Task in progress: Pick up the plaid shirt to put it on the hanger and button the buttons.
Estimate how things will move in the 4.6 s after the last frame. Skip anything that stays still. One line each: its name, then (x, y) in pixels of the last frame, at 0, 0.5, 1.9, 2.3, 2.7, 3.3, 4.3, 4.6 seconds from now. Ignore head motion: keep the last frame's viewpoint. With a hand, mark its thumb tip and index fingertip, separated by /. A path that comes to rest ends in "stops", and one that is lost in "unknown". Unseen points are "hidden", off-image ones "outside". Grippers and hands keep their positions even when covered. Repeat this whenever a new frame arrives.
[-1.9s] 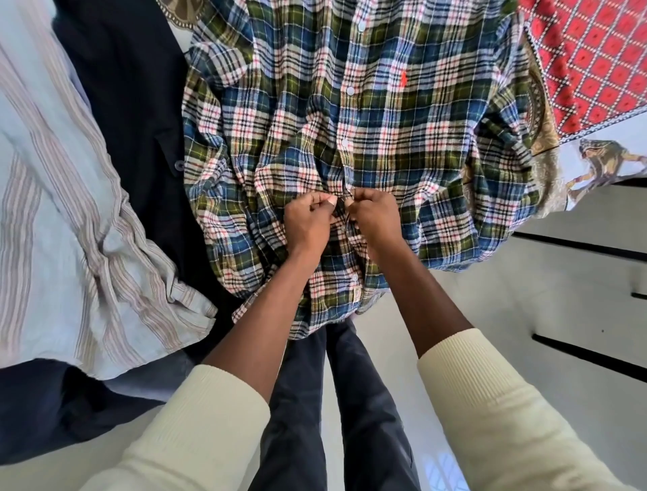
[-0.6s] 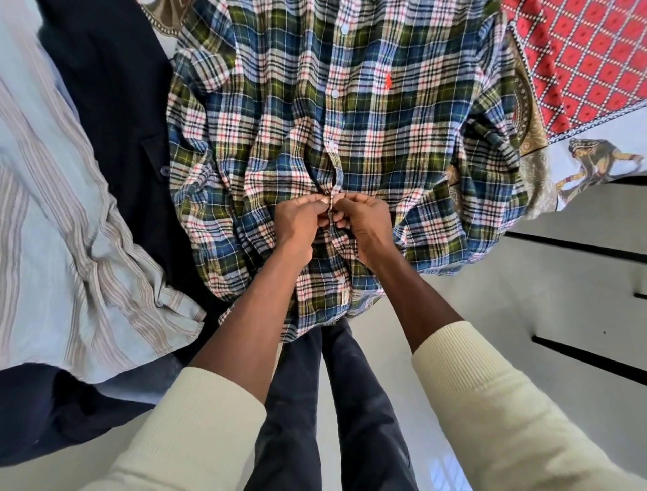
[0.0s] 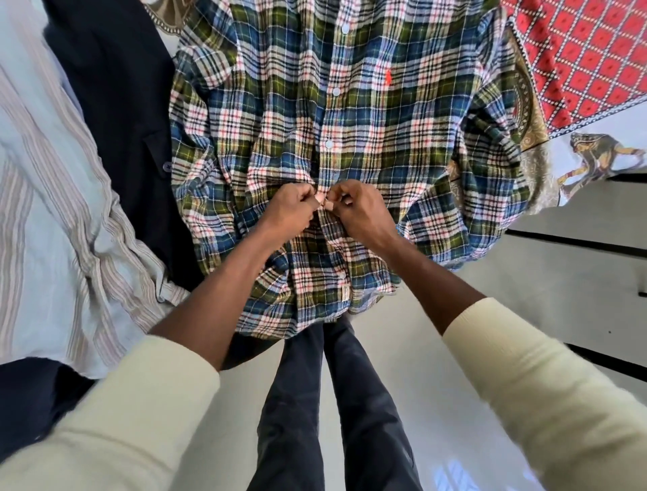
green and blue plaid shirt: (336, 130) (337, 126) (332, 160) (330, 161) (333, 158) (337, 160) stops
left hand: (319, 198)/(317, 209) (298, 196)/(297, 195) (325, 252)/(327, 247) (309, 254)/(306, 247) (318, 260)/(320, 252) (327, 260)/(327, 254) (331, 265)/(334, 260) (333, 260)/(331, 256)
right hand: (338, 203)/(332, 206) (329, 214)/(339, 214) (338, 243)/(331, 235) (329, 252)/(328, 249) (343, 247)/(335, 253) (349, 269)/(348, 262) (343, 267)/(338, 268) (348, 264)/(340, 269)

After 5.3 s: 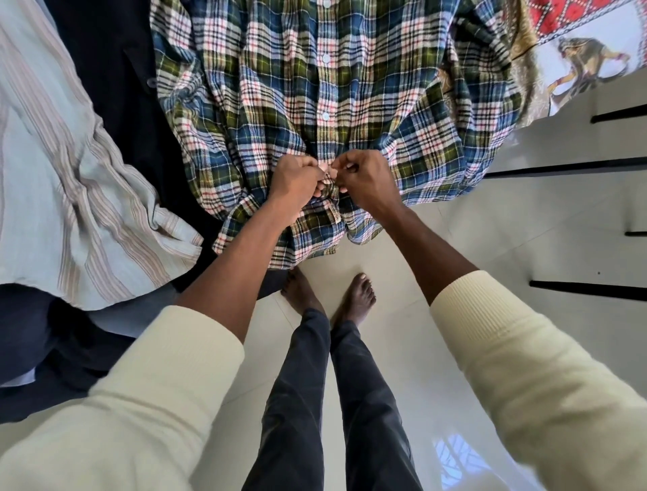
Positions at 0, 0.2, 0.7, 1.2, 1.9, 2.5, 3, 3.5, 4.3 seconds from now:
left hand: (321, 174)/(325, 176) (324, 163)/(322, 170) (327, 215)/(310, 191) (326, 195)/(309, 180) (338, 213)/(338, 213) (337, 216)/(335, 217) (336, 226)/(335, 223) (334, 223)/(334, 220) (339, 209)/(337, 216)
right hand: (340, 171)/(334, 172) (343, 159)/(333, 161) (354, 198)/(348, 191) (359, 194)/(364, 184) (347, 216)/(349, 207) (352, 225)/(356, 229) (349, 224)/(347, 218) (346, 228)/(338, 230) (347, 215)/(341, 220)

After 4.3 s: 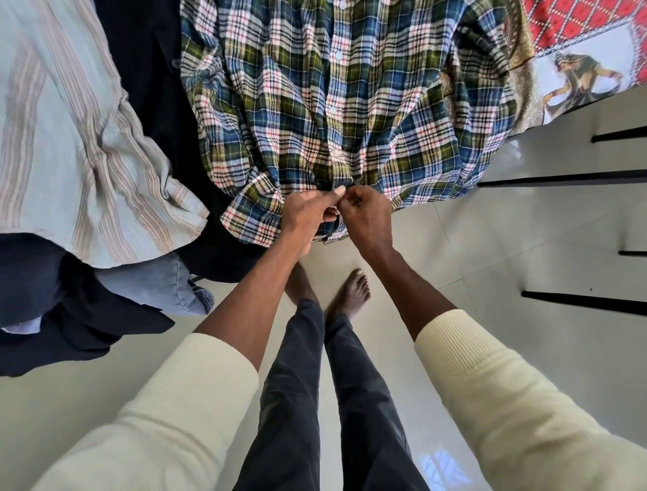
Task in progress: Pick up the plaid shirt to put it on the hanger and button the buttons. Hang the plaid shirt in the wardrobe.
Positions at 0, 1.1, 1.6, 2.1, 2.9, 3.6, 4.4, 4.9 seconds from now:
green and blue plaid shirt: (339, 57) (352, 47) (352, 42) (354, 39) outside hidden hidden hidden
left hand: (338, 194)/(336, 201) (324, 42)/(332, 12) outside outside unknown
right hand: (345, 200)/(339, 205) (405, 47)/(399, 22) outside outside unknown

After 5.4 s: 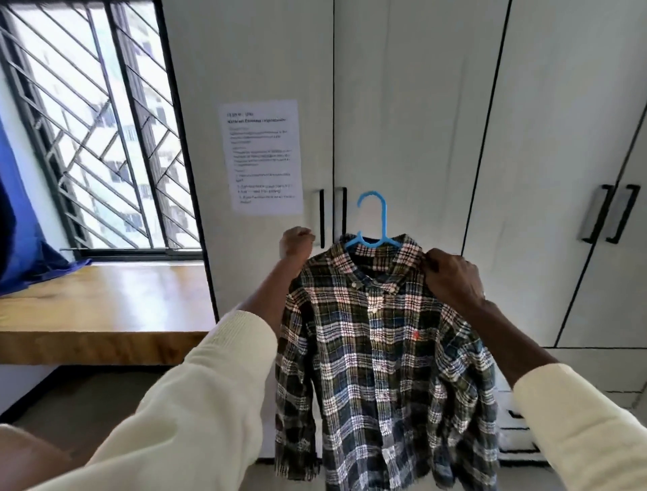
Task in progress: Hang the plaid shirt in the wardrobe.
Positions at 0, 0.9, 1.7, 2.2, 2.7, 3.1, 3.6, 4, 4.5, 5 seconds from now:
green and blue plaid shirt: (382, 370) (400, 323) (293, 369) (267, 357) (293, 358) (280, 329) (263, 320) (319, 344) (428, 369) (403, 279)
blue plastic hanger: (373, 243) (412, 228) (277, 239) (249, 246) (282, 240) (283, 229) (288, 228) (362, 237) (460, 224) (428, 155)
wardrobe door with paper notice: (263, 192) (264, 204) (166, 229) (137, 218) (161, 217) stops
plain wardrobe door with lock: (409, 177) (409, 177) (409, 177) (409, 177) (409, 177) (397, 200) (397, 225) (470, 236) (529, 220) outside
left hand: (312, 238)/(315, 239) (308, 232)/(305, 226) (171, 258)/(130, 246) (169, 249)/(138, 222) (253, 253)/(238, 268) (252, 237)/(238, 252) (262, 240)/(252, 252) (329, 245)/(317, 257) (402, 229)/(386, 245) (385, 164)/(377, 173)
right hand: (425, 263)/(427, 265) (453, 251)/(455, 256) (334, 264)/(336, 267) (319, 265)/(319, 269) (327, 254)/(328, 255) (337, 206)/(335, 217) (368, 222)/(358, 236) (501, 248)/(486, 267) (632, 256)/(601, 263) (468, 180)/(472, 178)

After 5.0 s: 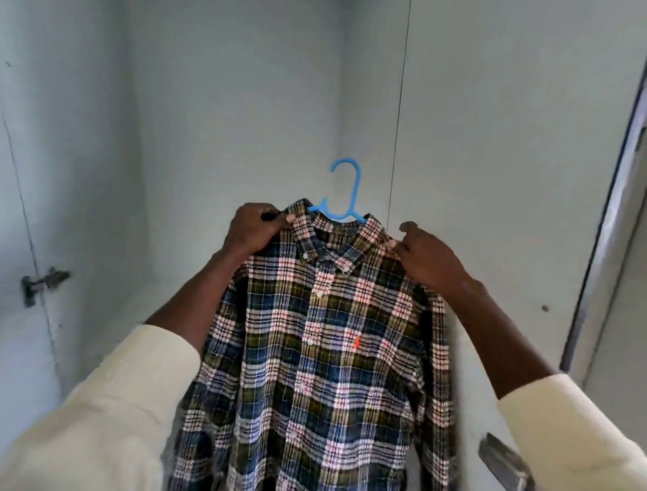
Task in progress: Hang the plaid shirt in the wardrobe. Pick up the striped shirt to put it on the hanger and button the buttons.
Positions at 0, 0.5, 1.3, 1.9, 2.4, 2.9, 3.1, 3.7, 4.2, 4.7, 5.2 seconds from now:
green and blue plaid shirt: (318, 375) (307, 192) (349, 112) (357, 116) (343, 137) (332, 128) (335, 142) hidden hidden hidden hidden
blue plastic hanger: (340, 215) (287, 60) outside (340, 7) (325, 12) (325, 12) hidden hidden hidden hidden hidden
left hand: (293, 216)/(283, 226) (272, 77)/(268, 87) (325, 66)/(323, 63) (338, 96)/(340, 97) (337, 108)/(328, 83) (312, 174)/(307, 156) (296, 236)/(295, 215) outside unknown
right hand: (394, 240)/(397, 236) (351, 66)/(358, 79) outside outside (356, 51)/(378, 33) (351, 158)/(383, 139) (335, 229)/(355, 208) outside unknown

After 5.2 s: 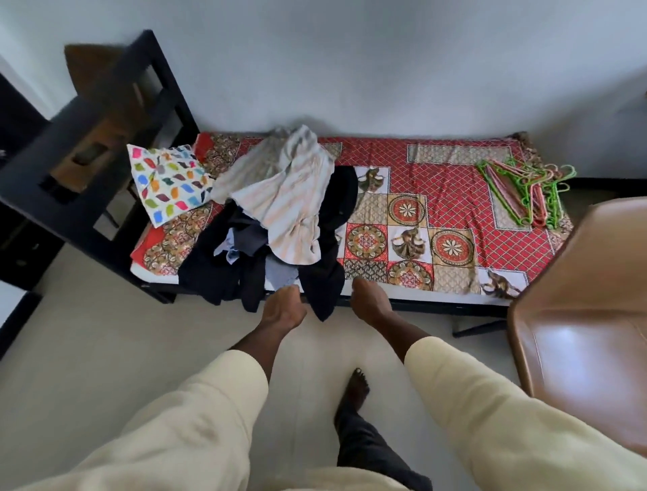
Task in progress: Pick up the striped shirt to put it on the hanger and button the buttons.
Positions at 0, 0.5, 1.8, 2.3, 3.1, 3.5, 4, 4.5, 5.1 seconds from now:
white and beige striped shirt: (283, 192) (283, 192) (292, 223) (298, 238) (288, 222) (303, 182) (355, 152) (404, 200) (403, 188)
left hand: (296, 301)/(295, 301) (293, 197)/(294, 197) (269, 153)/(267, 155) (284, 148)/(284, 135) (278, 126)/(279, 123) (292, 61)/(290, 60) outside (371, 8)/(364, 7) (381, 33)/(376, 29)
right hand: (359, 293)/(356, 294) (344, 193)/(343, 193) (286, 189)/(291, 195) (306, 150)/(307, 150) (298, 117)/(296, 113) (332, 66)/(335, 68) outside (494, 59)/(502, 57) (524, 75)/(535, 66)

